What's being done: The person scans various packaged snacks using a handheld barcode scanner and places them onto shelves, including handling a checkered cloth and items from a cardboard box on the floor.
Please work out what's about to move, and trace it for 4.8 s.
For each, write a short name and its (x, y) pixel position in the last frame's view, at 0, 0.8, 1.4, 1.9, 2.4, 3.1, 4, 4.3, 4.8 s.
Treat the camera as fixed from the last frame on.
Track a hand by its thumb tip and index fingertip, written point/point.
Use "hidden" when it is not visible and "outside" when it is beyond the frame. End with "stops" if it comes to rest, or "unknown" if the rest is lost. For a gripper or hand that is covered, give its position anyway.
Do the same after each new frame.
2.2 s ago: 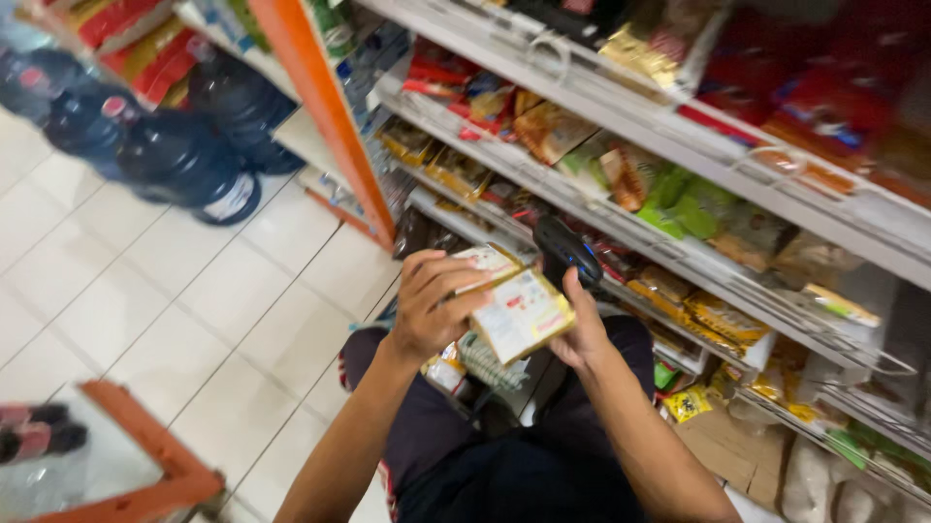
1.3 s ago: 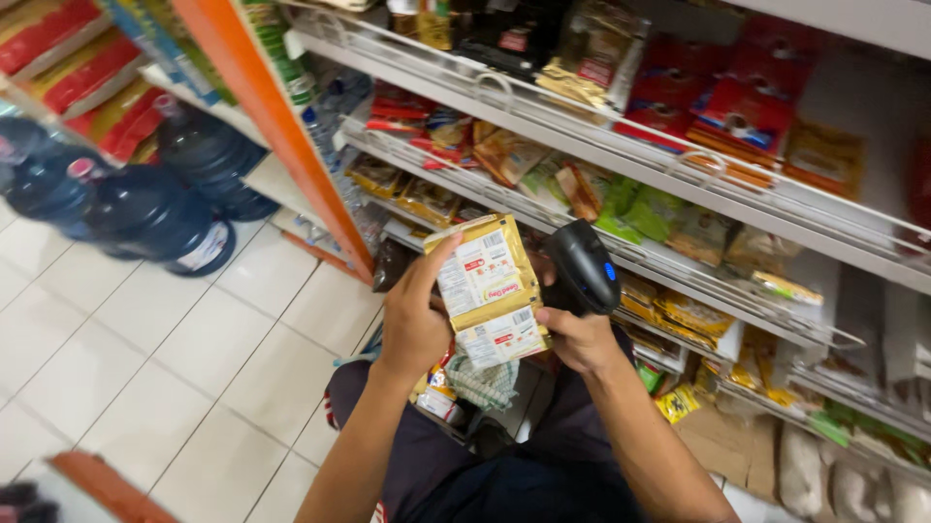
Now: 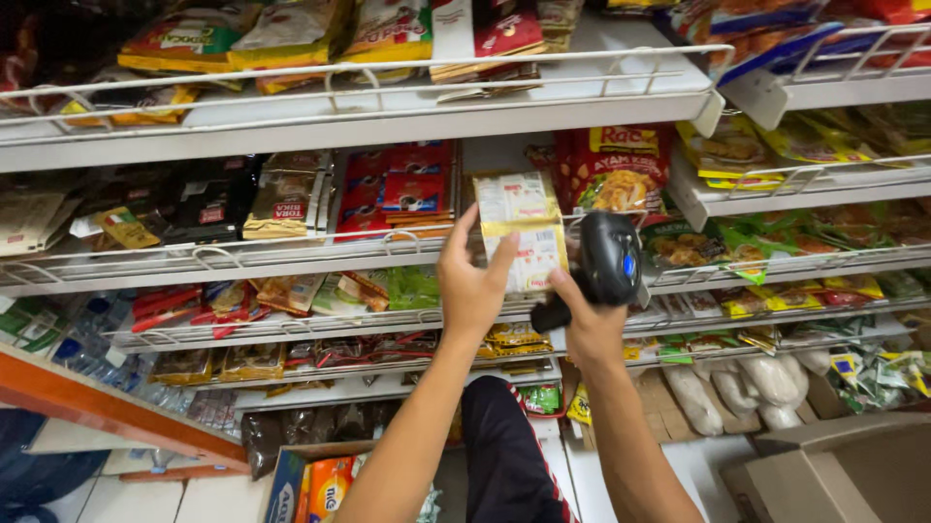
black handheld barcode scanner: (608, 261) (592, 233) (571, 243) (577, 272) (416, 411) (409, 440) (413, 374) (417, 368) (428, 382)
white and gold sachet strip: (521, 232) (516, 195) (504, 185) (504, 185) hidden hidden hidden hidden hidden
green and white checkered cloth: (428, 503) (428, 503) (428, 503) (428, 503) (428, 503) (385, 455) (380, 415) (389, 402) (397, 399)
left hand: (513, 238)/(483, 206) (511, 222)/(499, 202) (492, 225)/(496, 206) (492, 263)/(484, 232) (375, 454)/(372, 447) (390, 475)/(368, 464) (325, 475)/(313, 467) (334, 507)/(331, 500) (393, 448)/(381, 437)
right hand: (554, 275)/(572, 241) (545, 230)/(558, 228) (535, 242)/(559, 227) (535, 268)/(545, 247) (397, 431)/(397, 418) (401, 462)/(414, 448) (396, 407)/(397, 381) (400, 397)/(401, 368) (407, 400)/(412, 387)

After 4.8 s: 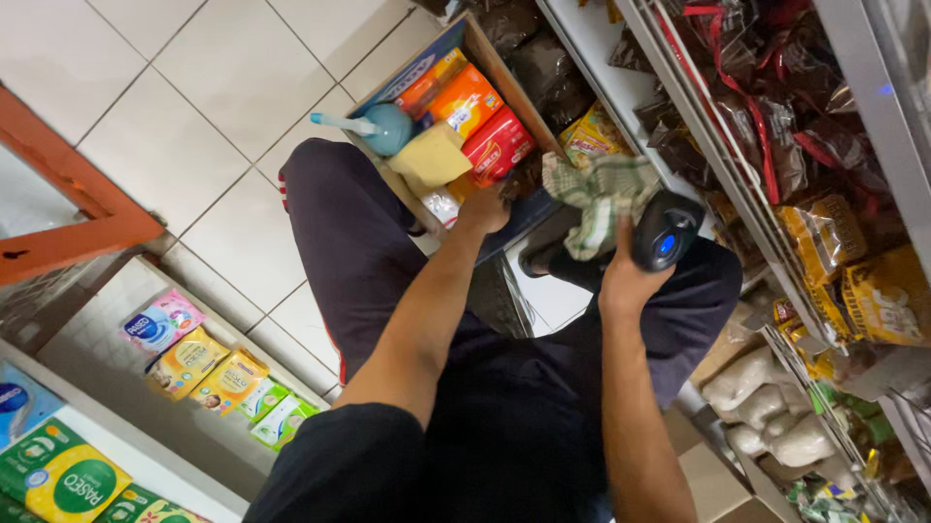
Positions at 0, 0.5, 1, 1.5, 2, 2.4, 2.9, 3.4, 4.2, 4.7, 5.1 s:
black handheld barcode scanner: (665, 232) (651, 233) (645, 217) (600, 233) (616, 230) (636, 216) (640, 209) (607, 211) (623, 217) (603, 287) (672, 273)
green and white checkered cloth: (599, 196) (588, 203) (578, 197) (547, 210) (565, 204) (577, 204) (583, 208) (556, 227) (571, 257) (574, 340) (617, 343)
blue Good Day sachet strip: hidden hidden hidden hidden hidden hidden (467, 144) (481, 150) (522, 215) (483, 207) (524, 245)
brown and gold sachet strip: (516, 185) (507, 178) (485, 127) (459, 141) stops
left hand: (508, 199)/(505, 176) (494, 177)/(490, 177) (480, 161)/(479, 136) (492, 200)/(497, 187) (504, 187)/(508, 173) (505, 179)/(505, 175) (444, 130)/(434, 124) (465, 149)/(457, 145) (478, 238)/(482, 229) (468, 266)/(475, 225) (487, 245)/(502, 208)
right hand: (621, 219)/(640, 212) (607, 224)/(632, 213) (600, 212)/(632, 198) (568, 236)/(576, 237) (584, 232)/(595, 232) (603, 218)/(616, 220) (607, 212)/(630, 202) (572, 218)/(594, 203) (578, 225)/(607, 207) (562, 291)/(610, 262) (606, 285)/(627, 255)

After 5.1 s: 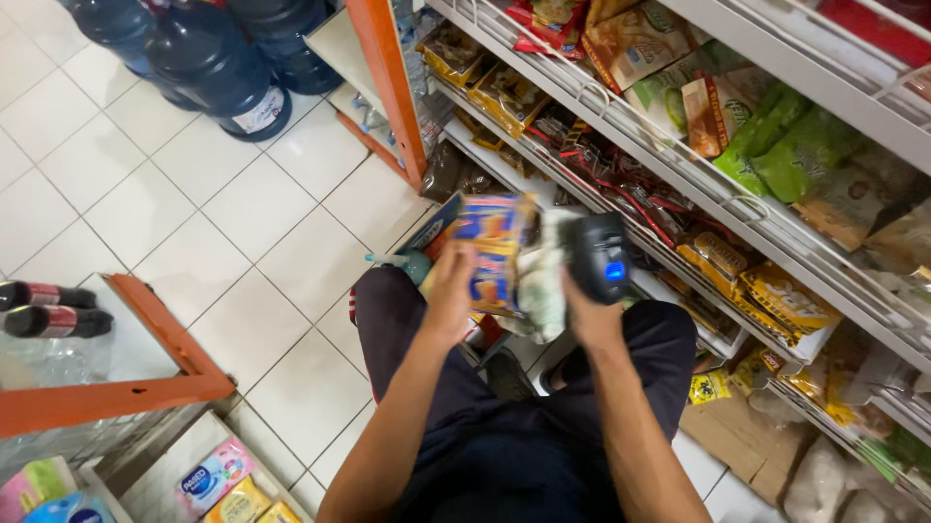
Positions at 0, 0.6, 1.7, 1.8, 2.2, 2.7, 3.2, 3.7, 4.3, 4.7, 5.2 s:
black handheld barcode scanner: (598, 257) (562, 255) (555, 284) (545, 281) (536, 302) (562, 290) (556, 304) (588, 269) (572, 274) (568, 268) (559, 275)
green and white checkered cloth: (544, 276) (504, 282) (506, 302) (499, 291) (487, 316) stops
blue Good Day sachet strip: (492, 250) (475, 286) (432, 320) (440, 320) (489, 297) (500, 296) (493, 268) (513, 302) (489, 290) (504, 286) (502, 289)
left hand: (465, 248)/(475, 231) (494, 248)/(500, 240) (378, 273)/(410, 289) (390, 278)/(416, 286) (448, 273)/(472, 273) (460, 260)/(475, 255) (450, 240)/(466, 242) (487, 278)/(483, 245) (494, 297)/(487, 276) (506, 301)/(513, 290) (494, 285)/(504, 281)
right hand: (555, 273)/(567, 253) (521, 268)/(541, 251) (526, 300)/(538, 283) (525, 297)/(538, 283) (512, 326)/(519, 298) (532, 311)/(546, 280) (522, 323)/(536, 301) (551, 288)/(563, 276) (538, 291)/(545, 278) (528, 283)/(544, 272) (525, 289)/(538, 277)

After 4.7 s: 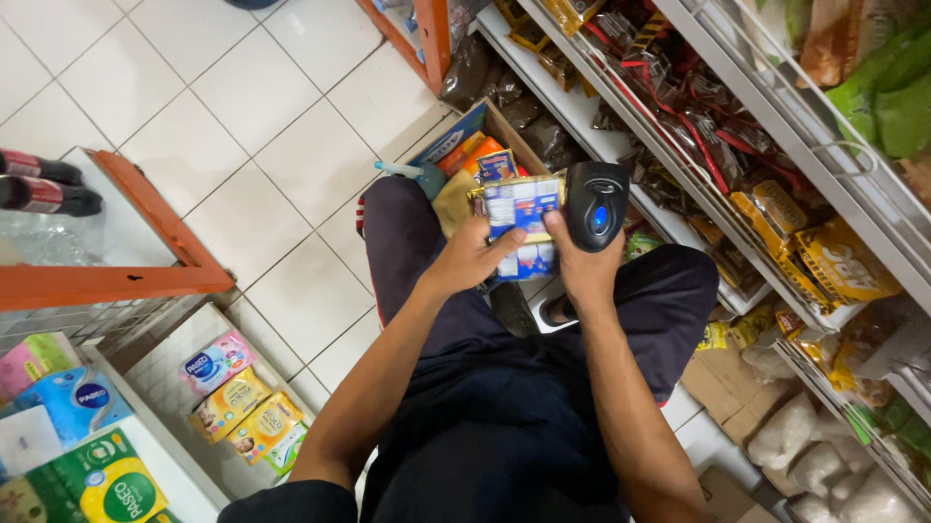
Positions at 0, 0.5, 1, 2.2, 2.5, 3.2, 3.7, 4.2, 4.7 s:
black handheld barcode scanner: (595, 205) (585, 211) (543, 246) (603, 215) (596, 216) (545, 254) (590, 226) (622, 199) (617, 202)
blue Good Day sachet strip: (521, 218) (518, 221) (491, 191) (520, 192) (508, 207) (492, 181) (504, 188) (523, 198) (515, 214)
left hand: (521, 235)/(529, 224) (510, 216)/(520, 212) (480, 191)/(495, 183) (502, 208)/(515, 195) (497, 207)/(504, 192) (487, 193)/(486, 175) (489, 172)/(496, 158) (519, 217)/(521, 193) (515, 214)/(521, 197)
right hand: (549, 217)/(567, 206) (545, 224)/(560, 211) (515, 266)/(530, 253) (553, 220)/(568, 207) (550, 225)/(562, 221) (515, 270)/(535, 245) (542, 234)/(553, 221) (563, 206)/(583, 190) (554, 211)/(577, 192)

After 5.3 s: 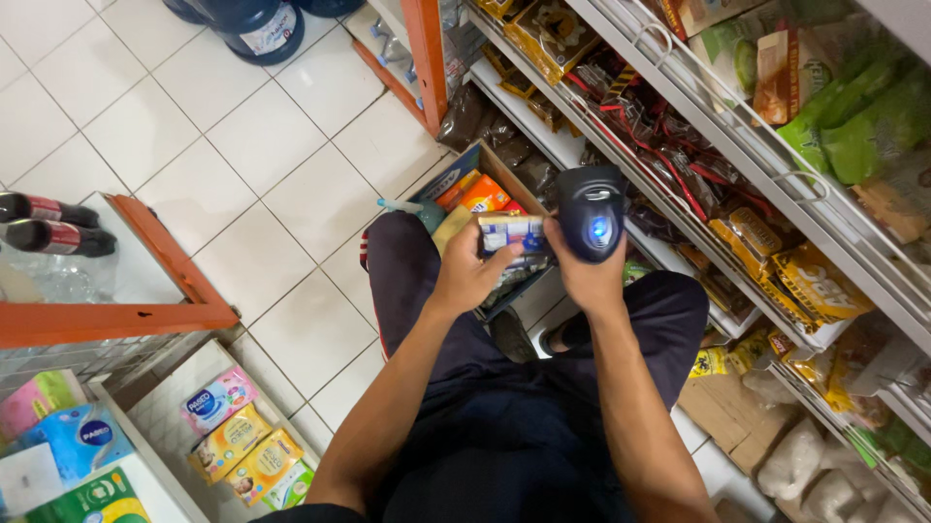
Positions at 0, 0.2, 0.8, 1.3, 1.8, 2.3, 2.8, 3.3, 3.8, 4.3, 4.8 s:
black handheld barcode scanner: (591, 212) (559, 239) (542, 253) (573, 243) (573, 236) (536, 261) (533, 262) (570, 249) (591, 233) (581, 215) (519, 217)
green and white checkered cloth: (509, 279) (509, 279) (509, 279) (509, 279) (509, 279) (509, 279) (509, 279) (509, 279) (509, 279) (509, 279) (526, 180)
blue Good Day sachet strip: (511, 234) (489, 205) (491, 200) (496, 203) (491, 204) (486, 189) (484, 188) (490, 227) (512, 231) (496, 244) (443, 219)
left hand: (517, 247)/(511, 222) (495, 218)/(486, 191) (497, 215)/(488, 188) (482, 202)/(493, 189) (485, 210)/(492, 197) (482, 206)/(470, 179) (483, 207)/(472, 182) (483, 210)/(486, 207) (494, 230)/(473, 224) (493, 236)/(486, 219) (429, 208)/(431, 205)
right hand: (546, 220)/(558, 212) (525, 252)/(548, 231) (512, 269)/(530, 251) (528, 247)/(542, 234) (536, 246)/(552, 236) (505, 273)/(524, 258) (506, 276)/(521, 259) (527, 264)/(541, 246) (542, 246)/(558, 230) (550, 235)/(559, 220) (498, 225)/(533, 215)

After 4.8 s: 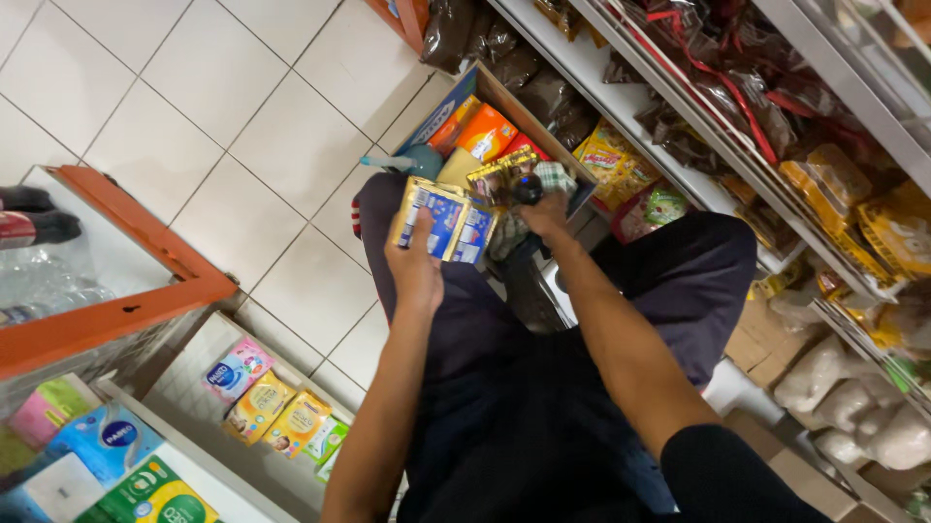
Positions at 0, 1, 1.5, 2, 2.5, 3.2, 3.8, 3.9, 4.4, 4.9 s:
black handheld barcode scanner: (528, 189) (632, 210) (558, 219) (669, 223) (617, 149) (558, 219) (540, 264) stops
green and white checkered cloth: (541, 189) (563, 271) (533, 278) (647, 496) (560, 324) (506, 287) (524, 316) (527, 303) (561, 243) (549, 240)
blue Good Day sachet strip: (441, 224) (487, 208) (488, 243) (480, 231) (466, 219) (447, 202) (481, 220) (483, 222) (481, 241) (450, 224)
left hand: (422, 214)/(426, 207) (475, 202)/(470, 179) (456, 225)/(476, 205) (446, 209)/(455, 195) (490, 245)/(513, 223) (466, 208)/(463, 187) (474, 234)/(491, 200) (454, 228)/(474, 194) (481, 253)/(477, 212) (463, 245)/(448, 209)
right hand: (505, 202)/(544, 184) (572, 249)/(582, 214) (525, 244)/(543, 215) (623, 270)/(614, 223) (585, 158)/(591, 141) (517, 239)/(544, 205) (528, 258)/(539, 234) (535, 265)/(552, 238) (525, 271)/(562, 233) (514, 278)/(564, 249)

